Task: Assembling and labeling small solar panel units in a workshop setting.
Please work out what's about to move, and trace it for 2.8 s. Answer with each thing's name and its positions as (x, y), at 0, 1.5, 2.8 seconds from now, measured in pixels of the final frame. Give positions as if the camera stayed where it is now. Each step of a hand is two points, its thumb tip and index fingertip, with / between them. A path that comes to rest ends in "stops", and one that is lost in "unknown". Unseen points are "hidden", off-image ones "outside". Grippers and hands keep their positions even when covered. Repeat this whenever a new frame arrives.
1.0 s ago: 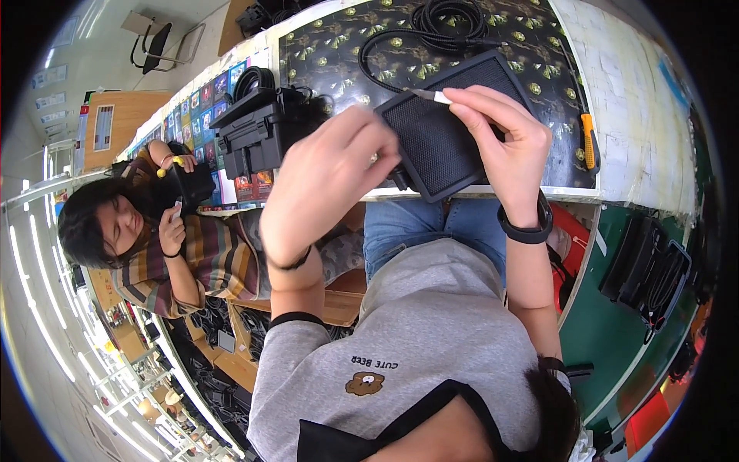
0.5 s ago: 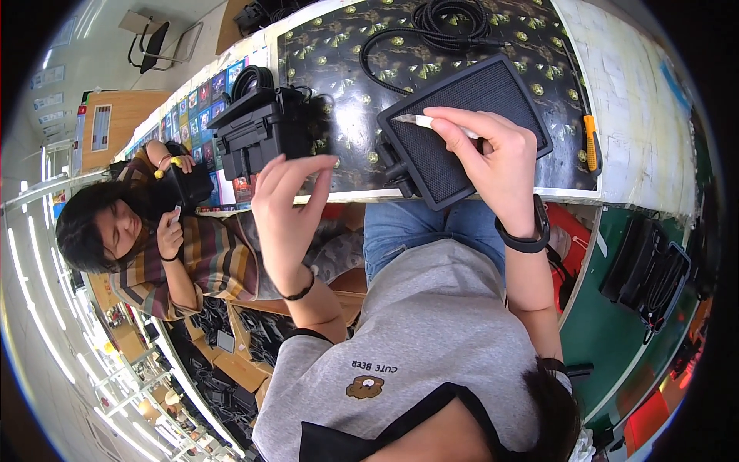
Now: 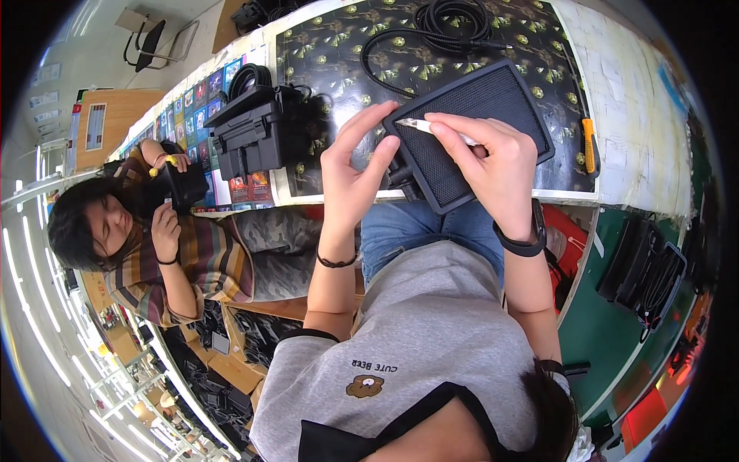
white-handled craft knife: (432, 127) (434, 133) (448, 109)
left hand: (395, 140)/(388, 107) (393, 134)/(389, 106) (386, 147)/(384, 126)
right hand: (438, 128)/(437, 117) (441, 135)/(437, 124) (460, 110)/(452, 95)

